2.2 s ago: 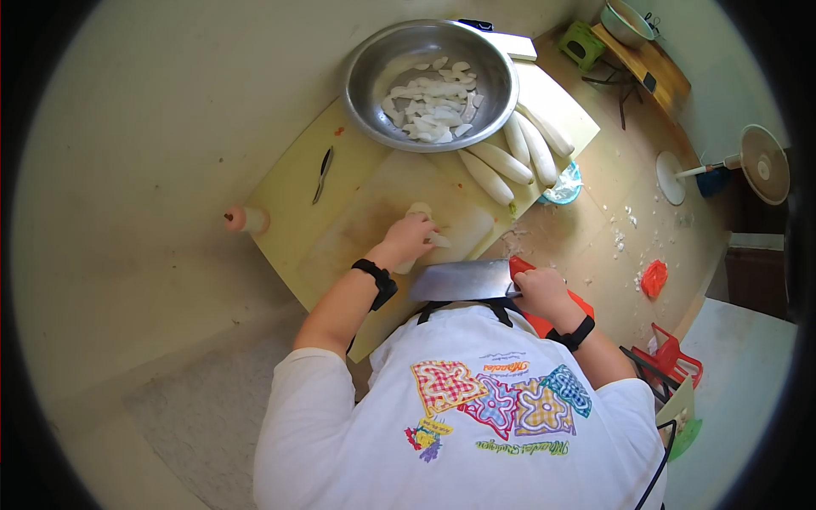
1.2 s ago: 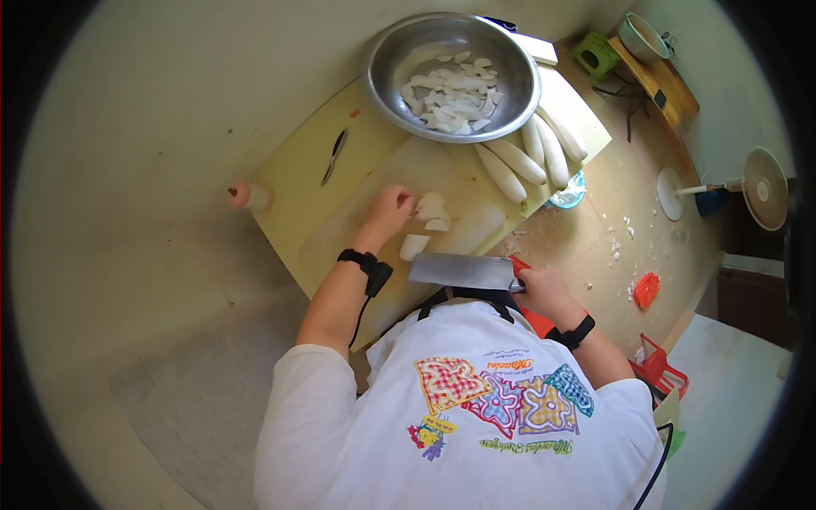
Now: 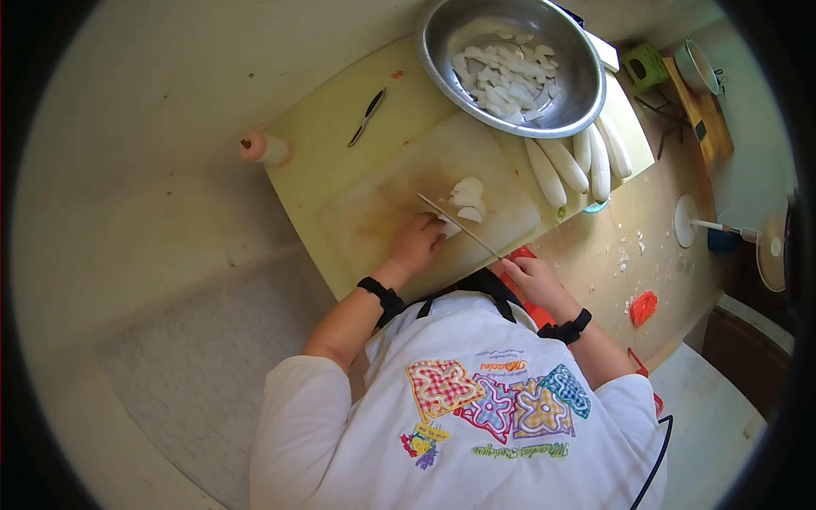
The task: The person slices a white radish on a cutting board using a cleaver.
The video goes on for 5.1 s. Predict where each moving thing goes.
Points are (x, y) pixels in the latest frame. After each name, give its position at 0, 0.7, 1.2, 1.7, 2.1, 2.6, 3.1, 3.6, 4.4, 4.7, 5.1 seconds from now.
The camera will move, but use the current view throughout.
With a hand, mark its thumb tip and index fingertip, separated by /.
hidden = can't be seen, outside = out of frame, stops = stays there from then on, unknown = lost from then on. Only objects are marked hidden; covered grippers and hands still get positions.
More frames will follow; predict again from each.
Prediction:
steel cleaver: (463, 229) (461, 228) (458, 228) (457, 229) (458, 223) (451, 216) (454, 212) (457, 224) (449, 229) (447, 227) (446, 219)
right hand: (504, 263)/(509, 272) (497, 257)/(512, 276) (500, 261)/(514, 279) (498, 261)/(513, 279) (501, 251)/(512, 273) (486, 242)/(498, 263) (487, 249)/(496, 252) (496, 264)/(497, 260) (490, 270)/(492, 269) (490, 268)/(492, 268) (485, 258)/(488, 261)

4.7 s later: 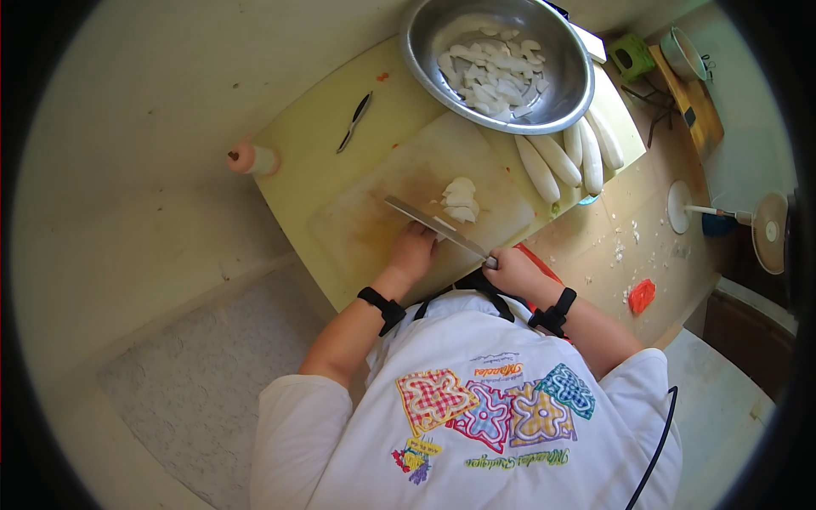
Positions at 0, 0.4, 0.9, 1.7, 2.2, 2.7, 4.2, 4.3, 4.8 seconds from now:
steel cleaver: (441, 229) (439, 221) (441, 214) (438, 221) (432, 220) (444, 229) (520, 273) (517, 273) (480, 235)
thin radish slice: hidden hidden hidden hidden (444, 221) (463, 216) (467, 205) (464, 204) hidden
left hand: (435, 242)/(437, 229) (434, 241)/(440, 225) (434, 241)/(439, 226) (435, 243)/(440, 227) (433, 242)/(440, 229) (443, 258)/(443, 239) (461, 205)/(459, 200) (453, 201)/(450, 195) (431, 242)/(428, 238)
right hand: (486, 268)/(488, 268) (481, 258)/(484, 261) (482, 253)/(492, 259) (482, 259)/(491, 265) (475, 257)/(479, 259) (502, 259)/(507, 253) (565, 300)/(576, 296) (562, 298)/(572, 293) (522, 274)/(535, 278)

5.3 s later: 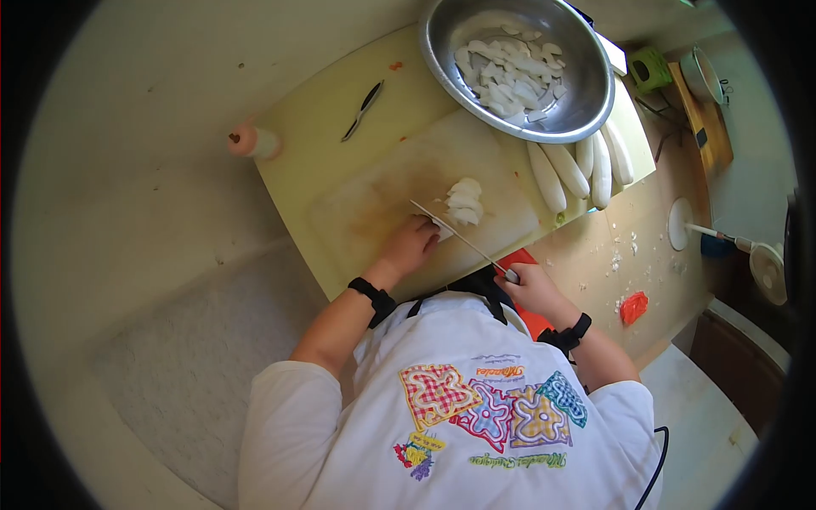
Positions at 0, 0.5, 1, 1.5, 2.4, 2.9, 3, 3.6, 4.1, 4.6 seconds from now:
steel cleaver: (460, 237) (456, 243) (455, 240) (429, 219) (454, 269) (466, 284) (468, 286) (505, 288) (503, 268) (467, 249)
thin radish slice: hidden hidden hidden (440, 222) (455, 239) (467, 251) (466, 246) (480, 186) (474, 181) (474, 181)
left hand: (436, 240)/(437, 232) (436, 241)/(438, 223) (435, 239)/(437, 225) (437, 237)/(440, 227) (451, 252)/(450, 229) (465, 262)/(463, 247) (463, 254)/(460, 245) (478, 187)/(475, 185) (439, 195)/(439, 187) (433, 245)/(432, 237)
right hand: (497, 281)/(510, 286) (494, 284)/(508, 289) (491, 282)/(503, 287) (469, 260)/(476, 266) (510, 290)/(517, 279) (516, 307)/(525, 296) (518, 310)/(527, 299) (542, 332)/(550, 328) (538, 320)/(545, 320) (502, 294)/(512, 297)

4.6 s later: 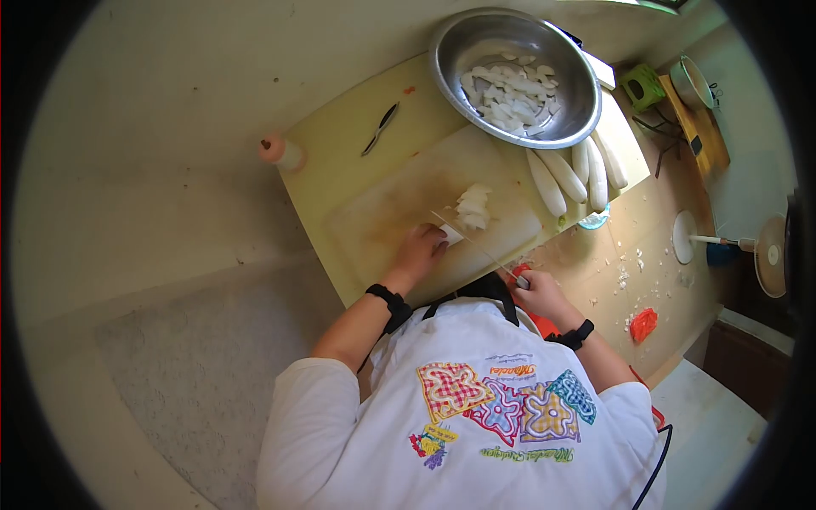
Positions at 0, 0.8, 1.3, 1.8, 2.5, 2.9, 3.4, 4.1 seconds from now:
steel cleaver: (476, 246) (471, 239) (470, 239) (452, 229) (450, 238) (454, 260) (473, 267) (514, 289)
thin radish slice: hidden hidden hidden (455, 229) (456, 222) (456, 235) (475, 225) (472, 171)
left hand: (444, 245)/(443, 238) (446, 240)/(449, 233) (446, 239)/(449, 234) (446, 237)/(448, 233) (419, 212)/(413, 198) (450, 246)/(445, 230) (470, 227)/(465, 228) (476, 174)/(475, 162)
right hand: (510, 287)/(520, 291) (506, 279)/(513, 286) (509, 279)/(513, 284) (490, 265)/(491, 266) (502, 263)/(509, 257) (509, 279)/(515, 268) (527, 288)/(534, 279) (551, 327)/(559, 327)

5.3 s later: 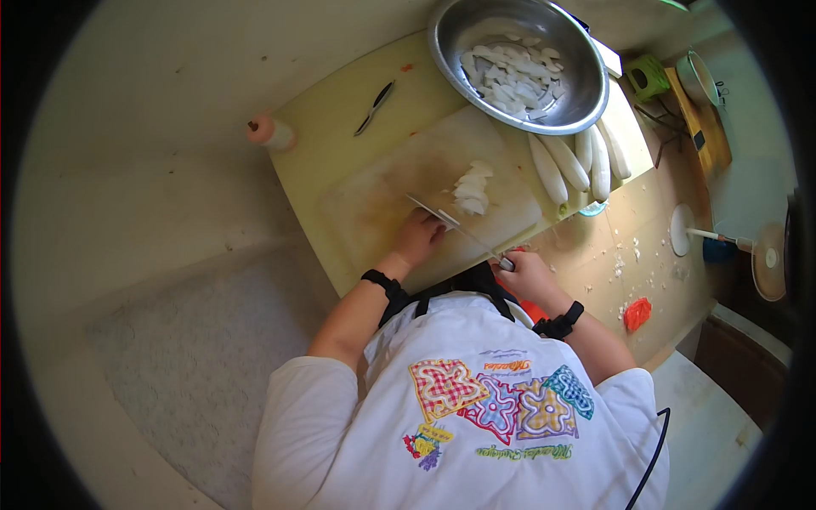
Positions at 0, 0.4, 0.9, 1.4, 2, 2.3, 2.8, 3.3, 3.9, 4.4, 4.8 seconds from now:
steel cleaver: (458, 228) (454, 226) (461, 221) (458, 219) (434, 206) (430, 204) (459, 245) (475, 254) (499, 267) (498, 261) (471, 212)
thin radish slice: hidden hidden hidden hidden (437, 205) (440, 203) (464, 223) (478, 225) (475, 171) hidden hidden
left hand: (442, 230)/(444, 221) (441, 229)/(443, 220) (444, 228)/(444, 220) (443, 227)/(443, 219) (443, 227)/(443, 219) (446, 233)/(446, 224) (448, 229)/(449, 218) (467, 226)/(463, 226) (473, 173)/(470, 170) (455, 163)/(450, 161) (421, 218)/(417, 214)
right hand: (496, 268)/(502, 269) (495, 267)/(499, 266) (499, 261)/(498, 262) (500, 258)/(504, 262) (471, 238)/(480, 244) (473, 240)/(480, 244) (512, 269)/(519, 263) (522, 279)/(533, 271) (541, 300)/(552, 294) (544, 299)/(552, 294) (509, 260)/(517, 265)

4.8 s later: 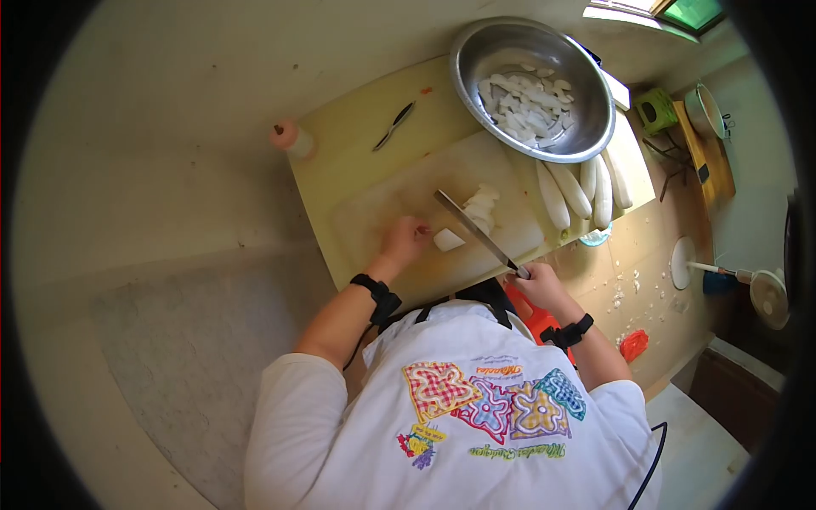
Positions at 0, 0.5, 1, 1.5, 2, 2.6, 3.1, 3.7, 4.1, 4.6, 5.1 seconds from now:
steel cleaver: (477, 231) (461, 238) (457, 234) (456, 233) (447, 225) (444, 214) (461, 252) (472, 275) (509, 283) (499, 257) (471, 246)
thin radish slice: hidden hidden hidden hidden hidden (456, 215) (473, 233) (476, 224) (481, 213) hidden hidden
left hand: (429, 233)/(426, 229) (443, 241)/(443, 236) (446, 245)/(447, 239) (447, 244)/(447, 239) (447, 243)/(448, 238) (437, 231)/(437, 222) (464, 243)/(465, 230) (475, 223)/(471, 220) (478, 213)/(475, 209) (440, 220)/(436, 214) (445, 248)/(445, 241)
right hand: (510, 278)/(517, 283) (493, 275)/(495, 271) (491, 273)/(493, 271) (491, 271)/(495, 272) (476, 260)/(489, 270) (479, 253)/(486, 256) (504, 277)/(511, 271) (518, 305)/(525, 298) (543, 326)/(551, 321) (529, 304)/(537, 308) (501, 293)/(510, 298)

